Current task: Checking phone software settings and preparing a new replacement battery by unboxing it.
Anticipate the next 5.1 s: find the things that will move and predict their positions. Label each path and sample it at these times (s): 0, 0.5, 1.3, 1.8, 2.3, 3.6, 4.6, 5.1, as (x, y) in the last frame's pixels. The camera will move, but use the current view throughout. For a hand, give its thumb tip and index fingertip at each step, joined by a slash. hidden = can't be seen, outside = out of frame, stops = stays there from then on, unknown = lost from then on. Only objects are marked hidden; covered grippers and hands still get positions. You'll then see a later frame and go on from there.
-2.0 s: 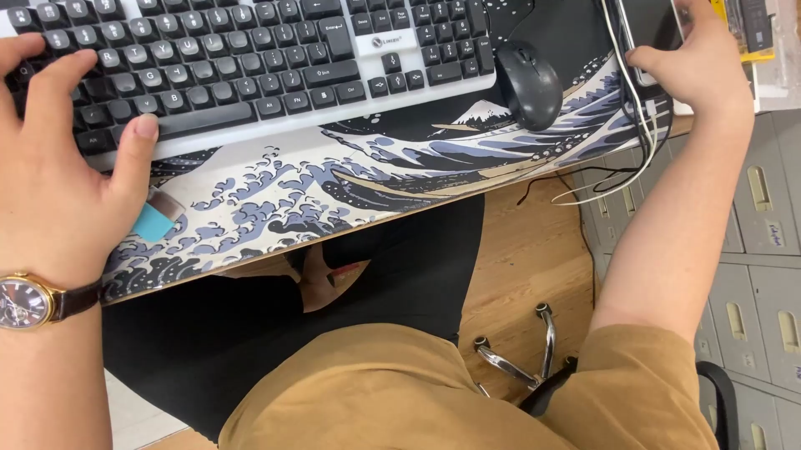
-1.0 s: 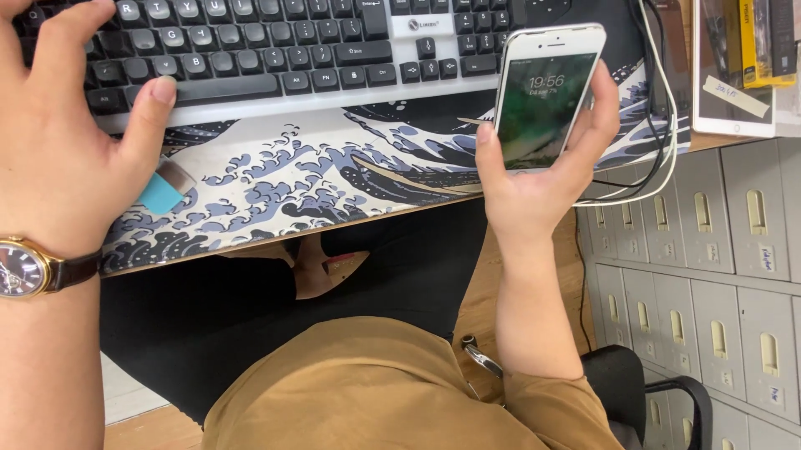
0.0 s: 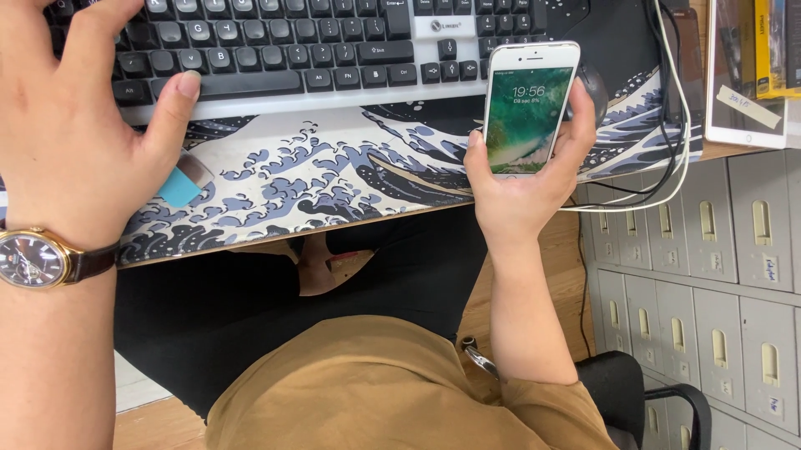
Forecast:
white iPhone: (528, 116) (552, 113) (479, 85) (454, 90) (354, 124) (377, 137) (352, 142) (357, 151)
left hand: (186, 65)/outside (184, 66)/outside (188, 75)/(134, 4) (373, 192)/(327, 80) (320, 154)/(333, 142) (329, 158)/(332, 98) (314, 166)/(311, 110) (240, 161)/(247, 105)
right hand: (482, 130)/(576, 89) (496, 133)/(594, 89) (454, 164)/(500, 58) (455, 165)/(469, 49) (378, 187)/(367, 108) (389, 168)/(375, 104) (378, 185)/(364, 125) (361, 193)/(368, 107)

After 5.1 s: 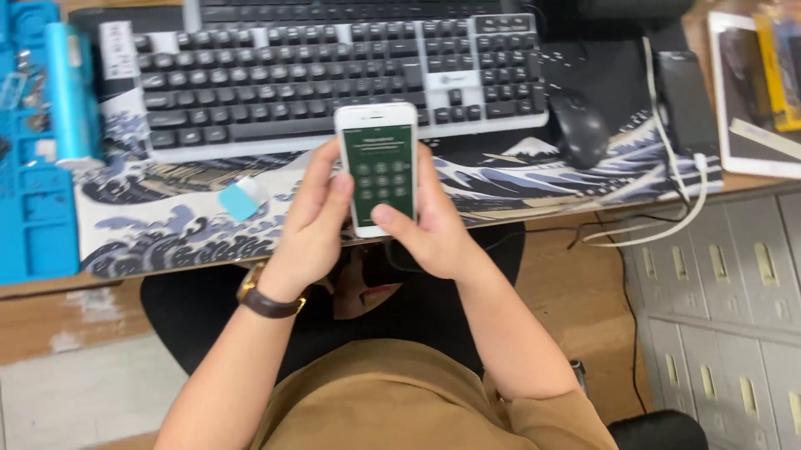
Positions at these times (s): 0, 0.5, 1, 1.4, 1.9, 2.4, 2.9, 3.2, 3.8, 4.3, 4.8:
white iPhone: (380, 170) (366, 154) (377, 165) (374, 165) (368, 162) stops
left hand: (290, 178)/(298, 137) (291, 176)/(296, 134) (301, 171)/(310, 132) (312, 169)/(325, 132) (326, 166)/(345, 131) stops
right hand: (380, 201)/(387, 133) (418, 178)/(423, 136) (408, 185)/(424, 128) (406, 185)/(418, 131) (364, 245)/(360, 183) (390, 203)/(401, 148) (391, 198)/(383, 164) (395, 216)/(383, 182) (413, 194)/(408, 163) (403, 202)/(399, 169) (391, 208)/(407, 137)

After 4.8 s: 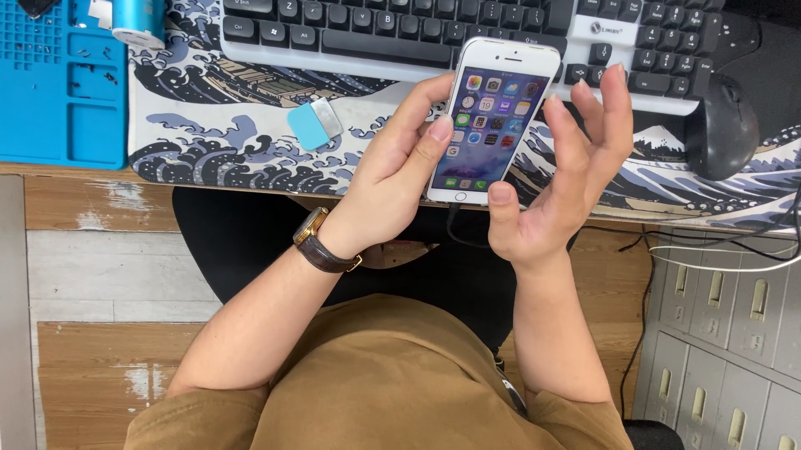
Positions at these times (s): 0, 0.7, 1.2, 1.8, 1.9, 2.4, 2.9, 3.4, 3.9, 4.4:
right hand: (504, 187)/(553, 101) (505, 196)/(485, 157) (514, 202)/(518, 123) (495, 207)/(483, 154) (497, 211)/(484, 157) (528, 186)/(533, 131) (527, 197)/(524, 147) (521, 183)/(503, 153) (542, 166)/(548, 124) (533, 165)/(545, 116)

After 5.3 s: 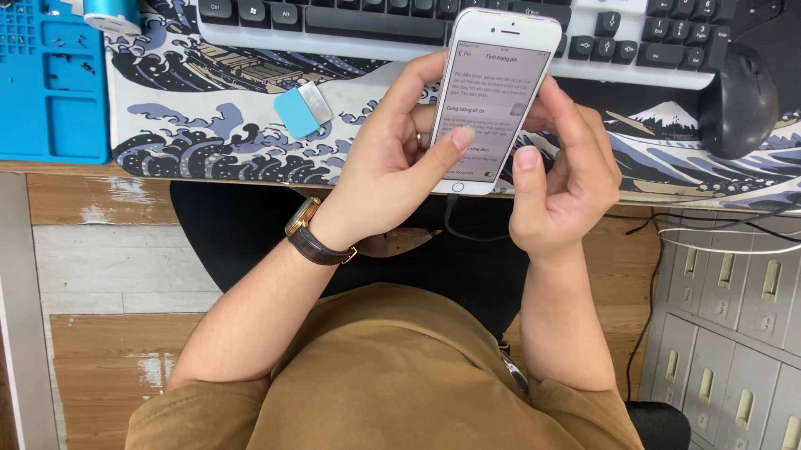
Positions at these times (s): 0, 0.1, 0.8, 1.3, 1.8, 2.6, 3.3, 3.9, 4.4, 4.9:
white iPhone: (492, 103) (492, 103) (489, 103) (490, 104) (489, 104) (489, 105) (487, 101) (478, 110) (476, 108) (468, 103)
left hand: (467, 132)/(464, 60) (471, 134)/(464, 62) (434, 102)/(467, 60) (435, 102)/(466, 58) (434, 105)/(465, 58) (434, 104)/(464, 57) (433, 103)/(447, 44) (437, 111)/(449, 52) (439, 109)/(451, 50) (432, 107)/(438, 44)
right hand: (527, 148)/(547, 86) (525, 148)/(548, 87) (526, 148)/(547, 87) (524, 147)/(543, 89) (522, 148)/(543, 87) (520, 147)/(543, 89) (526, 162)/(523, 99) (510, 202)/(476, 137) (518, 233)/(476, 178) (517, 178)/(569, 86)

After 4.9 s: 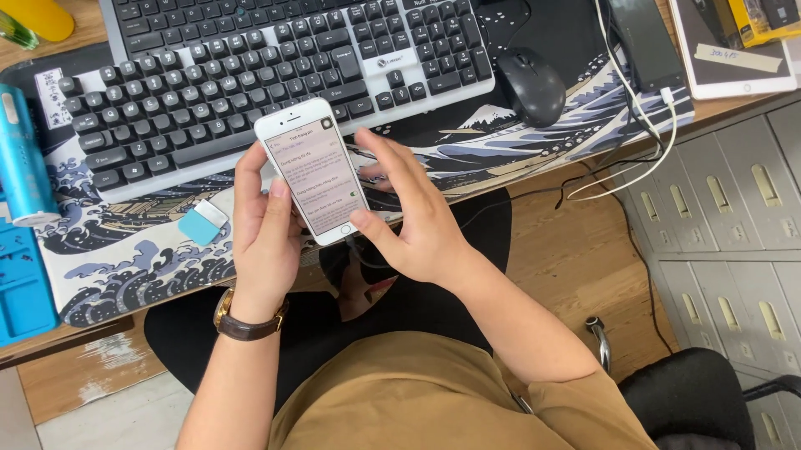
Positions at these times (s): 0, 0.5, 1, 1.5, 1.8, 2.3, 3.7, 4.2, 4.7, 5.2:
white iPhone: (313, 172) (323, 158) outside outside outside outside (484, 110) (479, 130) (483, 142) (484, 135)
left hand: (278, 187)/(275, 143) (277, 193)/(274, 137) (299, 202)/(314, 160) (309, 201)/(323, 159) (306, 197)/(320, 159) (303, 197)/(318, 158) (475, 85)/(501, 69) (485, 122)/(496, 88) (480, 132)/(498, 91) (462, 112)/(501, 108)
right hand: (355, 211)/(364, 136) (325, 215)/(353, 116) (769, 43)/outside outside (789, 17)/outside (785, 16)/outside (465, 163)/(506, 90) (467, 176)/(490, 108) (471, 185)/(492, 123) (501, 175)/(500, 127)

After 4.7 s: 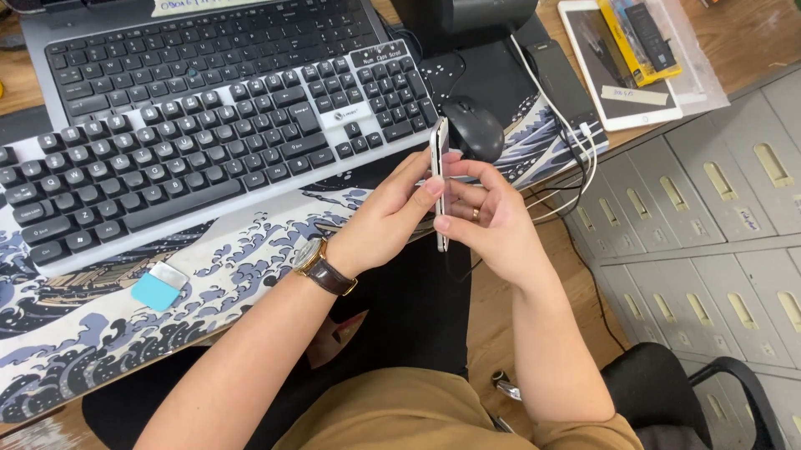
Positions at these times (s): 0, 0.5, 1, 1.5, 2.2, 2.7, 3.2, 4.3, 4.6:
white iPhone: (441, 185) (440, 179) (435, 174) (440, 172) (428, 172) (429, 174) (429, 169) (445, 163) (439, 164)
left hand: (438, 178)/(449, 140) (420, 162)/(453, 154) (386, 168)/(418, 173) (414, 161)/(411, 120) (439, 189)/(410, 119) (438, 190)/(412, 119) (419, 177)/(411, 120) (411, 158)/(421, 133) (403, 159)/(418, 130)
right hand: (434, 225)/(446, 167) (460, 214)/(453, 170) (479, 203)/(456, 167) (489, 210)/(469, 166) (463, 219)/(458, 166) (467, 218)/(458, 167) (442, 215)/(463, 157) (430, 204)/(476, 142) (419, 208)/(470, 139)

